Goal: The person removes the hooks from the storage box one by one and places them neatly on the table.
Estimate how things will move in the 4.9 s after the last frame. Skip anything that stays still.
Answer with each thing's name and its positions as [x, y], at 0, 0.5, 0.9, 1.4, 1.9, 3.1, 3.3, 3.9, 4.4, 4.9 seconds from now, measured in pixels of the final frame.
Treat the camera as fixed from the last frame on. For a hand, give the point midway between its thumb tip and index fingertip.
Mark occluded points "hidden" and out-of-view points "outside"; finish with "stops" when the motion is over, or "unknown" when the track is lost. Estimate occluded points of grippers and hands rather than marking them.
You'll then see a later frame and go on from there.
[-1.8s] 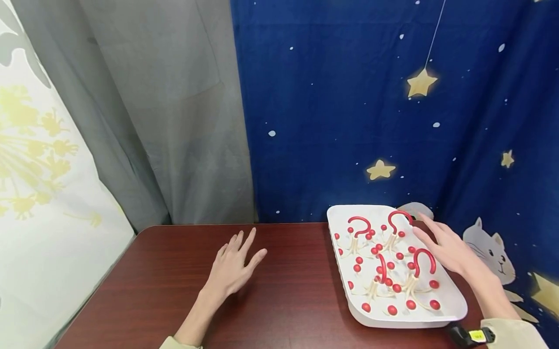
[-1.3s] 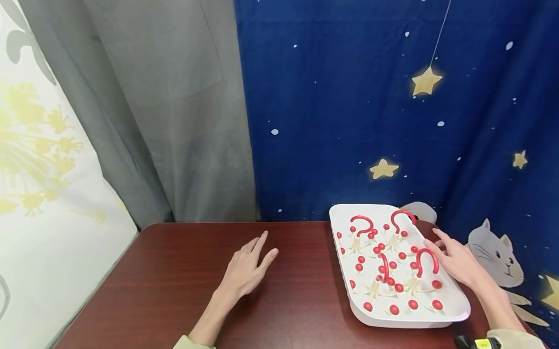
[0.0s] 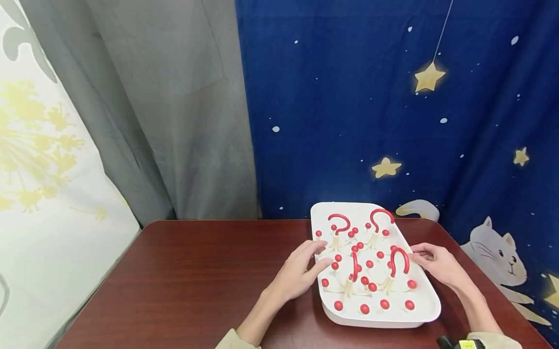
white storage box: [372, 264] [355, 264] stops
red and cream claw hook: [351, 278] [351, 278] [331, 270] [330, 265] [306, 238] [264, 228] [267, 227] stops
left hand: [325, 253] [338, 255] [330, 260] [323, 252] [300, 230] [255, 217] [258, 216] [257, 212] [257, 205] [288, 209]
right hand: [406, 255] [388, 255] stops

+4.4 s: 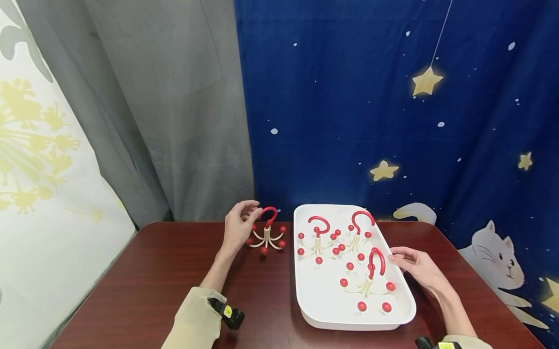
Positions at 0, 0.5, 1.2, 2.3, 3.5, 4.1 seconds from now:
red and cream claw hook: [318, 239] [318, 239] [318, 239] [317, 234] [287, 208] [255, 203]
left hand: [255, 208] [286, 212] [307, 219] [312, 219] [276, 193] [240, 187]

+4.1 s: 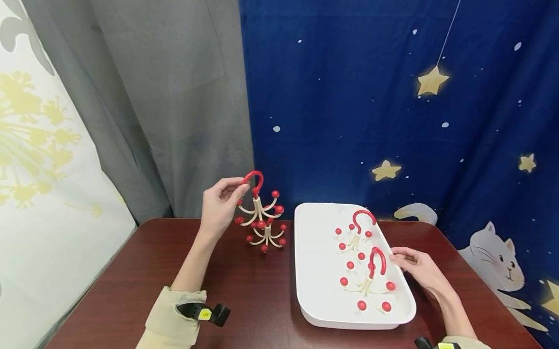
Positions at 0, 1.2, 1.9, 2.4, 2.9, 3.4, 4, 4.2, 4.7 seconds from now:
red and cream claw hook: [257, 201] [218, 219] [218, 228] stops
left hand: [241, 185] [205, 205] [206, 215] [204, 215] [195, 210] [205, 205] [235, 207] [246, 208] [276, 216]

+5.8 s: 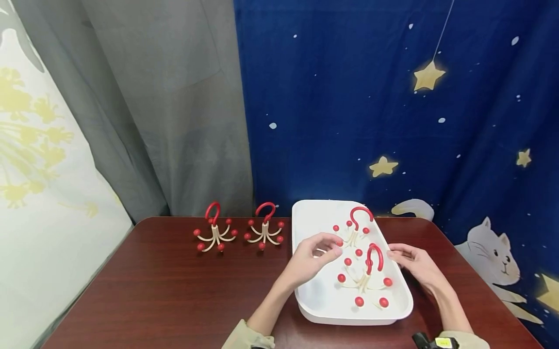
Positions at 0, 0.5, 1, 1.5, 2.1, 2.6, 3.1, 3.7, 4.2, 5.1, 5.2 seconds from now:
red and cream claw hook: [368, 273] [368, 273] [369, 274] [366, 274] [362, 268] [349, 255] [315, 247] [269, 241] [244, 245] [208, 267] [206, 272]
left hand: [338, 248] [363, 262] [378, 269] [371, 266] [366, 256] [351, 247] [314, 237] [263, 232] [230, 237] [190, 256] [189, 260]

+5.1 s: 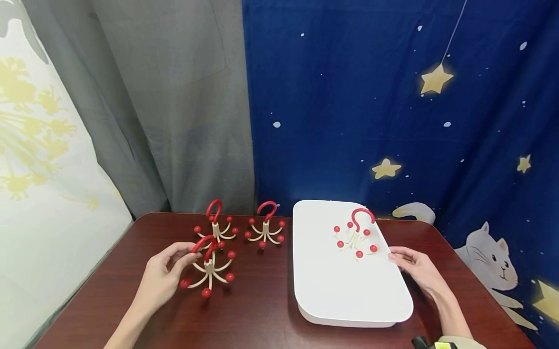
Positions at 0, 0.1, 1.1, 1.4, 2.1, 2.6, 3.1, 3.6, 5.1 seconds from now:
red and cream claw hook: [209, 266] [207, 270] [202, 276] stops
left hand: [191, 254] [190, 258] [181, 263] [175, 256] [182, 234] [208, 230] [242, 226] [275, 223] [348, 212]

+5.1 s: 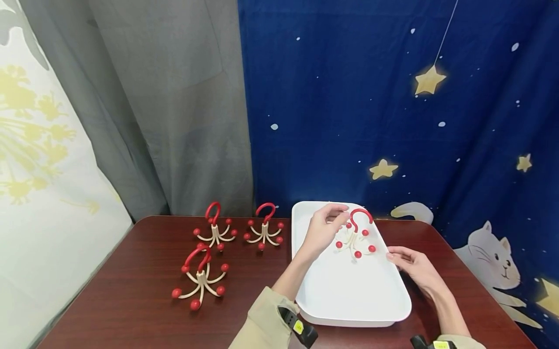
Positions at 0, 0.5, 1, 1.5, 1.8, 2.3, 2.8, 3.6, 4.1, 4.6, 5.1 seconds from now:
red and cream claw hook: [355, 233] [355, 233] [355, 233] [356, 234] [358, 234] [339, 231] [316, 225] [278, 233] [261, 248] [258, 264] [258, 274]
left hand: [344, 212] [359, 213] [364, 220] [366, 223] [363, 221] [343, 217] [318, 210] [276, 219] [258, 237] [253, 255] [253, 265]

